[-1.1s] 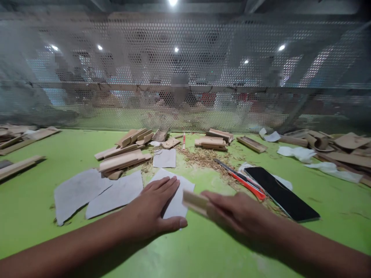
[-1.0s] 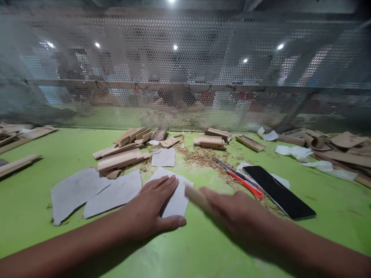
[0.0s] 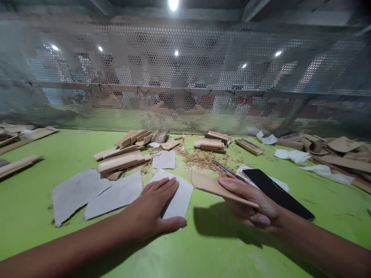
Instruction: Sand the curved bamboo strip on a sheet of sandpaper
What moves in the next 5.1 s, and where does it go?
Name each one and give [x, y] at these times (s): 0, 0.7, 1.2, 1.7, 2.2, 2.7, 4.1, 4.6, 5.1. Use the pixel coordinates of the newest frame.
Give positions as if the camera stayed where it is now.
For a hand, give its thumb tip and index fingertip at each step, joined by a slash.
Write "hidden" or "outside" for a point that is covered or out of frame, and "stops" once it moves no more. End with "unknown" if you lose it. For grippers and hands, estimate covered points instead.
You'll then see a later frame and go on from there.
curved bamboo strip: [219, 188] [201, 199] [196, 219] [197, 219] [222, 175] [218, 182] [194, 227] [216, 177] [214, 181]
right hand: [216, 181]/[235, 203] [204, 201]/[193, 190] [200, 219]/[181, 204] [201, 216]/[184, 204] [223, 173]/[231, 188] [216, 181]/[221, 198] [206, 230]/[181, 207] [220, 173]/[235, 196] [215, 179]/[226, 201]

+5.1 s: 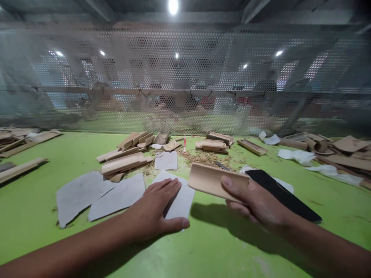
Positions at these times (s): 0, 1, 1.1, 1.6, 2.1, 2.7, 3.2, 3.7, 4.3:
curved bamboo strip: [216, 182] [202, 202] [209, 186] [216, 185] [207, 224] [208, 219] [208, 228] [205, 228] [212, 212]
white sandpaper sheet: [178, 197] [177, 197] [178, 197] [172, 199] [173, 209] [180, 225] [180, 214] [178, 207] [174, 168]
left hand: [190, 225]/[181, 184] [187, 224]/[179, 180] [187, 224]/[179, 180] [160, 177]/[154, 180] [162, 174]/[161, 178] [165, 209]/[158, 195] [164, 202]/[160, 196] [170, 186]/[166, 187] [162, 175]/[160, 182]
right hand: [217, 180]/[229, 202] [212, 212]/[194, 194] [214, 195]/[200, 181] [215, 190]/[204, 186] [210, 236]/[204, 240] [211, 228]/[217, 234] [214, 236]/[200, 232] [214, 232]/[198, 229] [215, 223]/[202, 216]

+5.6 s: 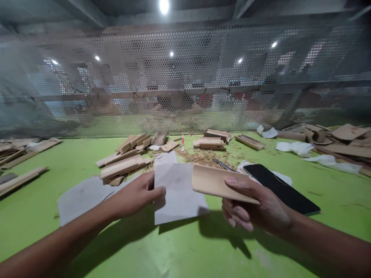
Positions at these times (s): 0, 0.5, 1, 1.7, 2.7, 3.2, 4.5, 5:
curved bamboo strip: [221, 184] [217, 192] [219, 199] [209, 190] [202, 202] [205, 187] [202, 198] [201, 222]
white sandpaper sheet: [178, 192] [179, 223] [173, 232] [173, 235] [174, 236] [177, 232] [174, 214] [174, 211]
left hand: [168, 188]/[165, 186] [167, 191]/[156, 197] [169, 194]/[161, 205] [171, 195]/[174, 190] [171, 194]/[179, 197] [179, 255]/[172, 202] [188, 247]/[181, 189] [187, 247]/[181, 190]
right hand: [223, 176]/[240, 212] [223, 205]/[222, 222] [220, 211]/[221, 223] [206, 197]/[227, 218] [209, 189]/[222, 236] [207, 195]/[225, 215] [198, 212]/[217, 225] [198, 218]/[208, 221]

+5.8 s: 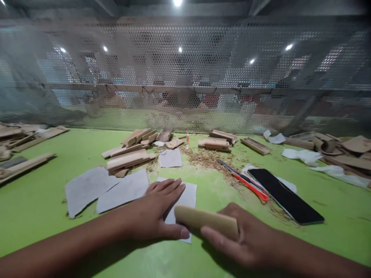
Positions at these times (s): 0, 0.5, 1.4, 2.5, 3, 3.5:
curved bamboo strip: [206, 222] [208, 206] [209, 216] [200, 205] [200, 203] [199, 200]
left hand: [190, 239]/[186, 185] [189, 239]/[185, 185] [189, 242]/[186, 186] [190, 243]/[185, 186] [190, 241]/[183, 181] [191, 238]/[177, 173]
right hand: [204, 217]/[213, 220] [205, 211]/[212, 216] [208, 220]/[219, 234] [197, 195]/[212, 213] [199, 193]/[203, 199] [197, 195]/[202, 203]

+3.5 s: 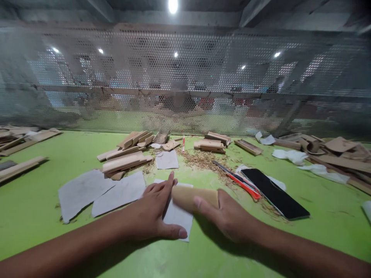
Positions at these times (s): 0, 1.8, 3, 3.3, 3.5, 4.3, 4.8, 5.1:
curved bamboo strip: [195, 200] hidden [201, 194] [197, 199] [198, 191] [199, 195] [199, 196] [204, 186]
left hand: [188, 237]/[174, 175] [188, 239]/[182, 186] stops

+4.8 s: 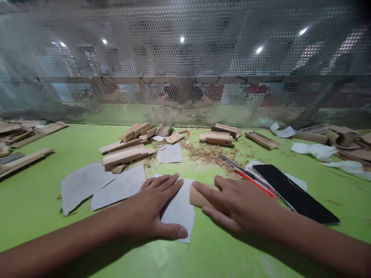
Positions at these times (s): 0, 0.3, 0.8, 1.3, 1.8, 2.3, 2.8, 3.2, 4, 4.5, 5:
curved bamboo strip: [203, 196] [209, 185] [219, 203] [215, 200] [213, 180] [215, 177] [211, 183] [215, 167] [224, 155] [224, 173] [223, 171]
white sandpaper sheet: [174, 207] [175, 207] [173, 208] [173, 208] [165, 205] [182, 209] [187, 196] [190, 181] [170, 164] [185, 192] [178, 210]
left hand: [188, 241]/[184, 182] [188, 242]/[184, 182] [189, 242]/[184, 182] [187, 232]/[182, 179] [154, 224]/[167, 180] [163, 231]/[174, 178] [169, 206]/[176, 164] [172, 182]/[164, 153] [169, 180]/[159, 186] [184, 196]/[150, 220] [178, 205]/[179, 193]
right hand: [206, 219]/[192, 195] [209, 201]/[198, 181] [220, 182]/[209, 224] [217, 179]/[217, 224] [208, 186]/[200, 169] [210, 183]/[204, 164] [208, 186]/[200, 171] [215, 168]/[204, 162] [225, 156]/[215, 154] [224, 157]/[208, 173] [223, 158]/[210, 176]

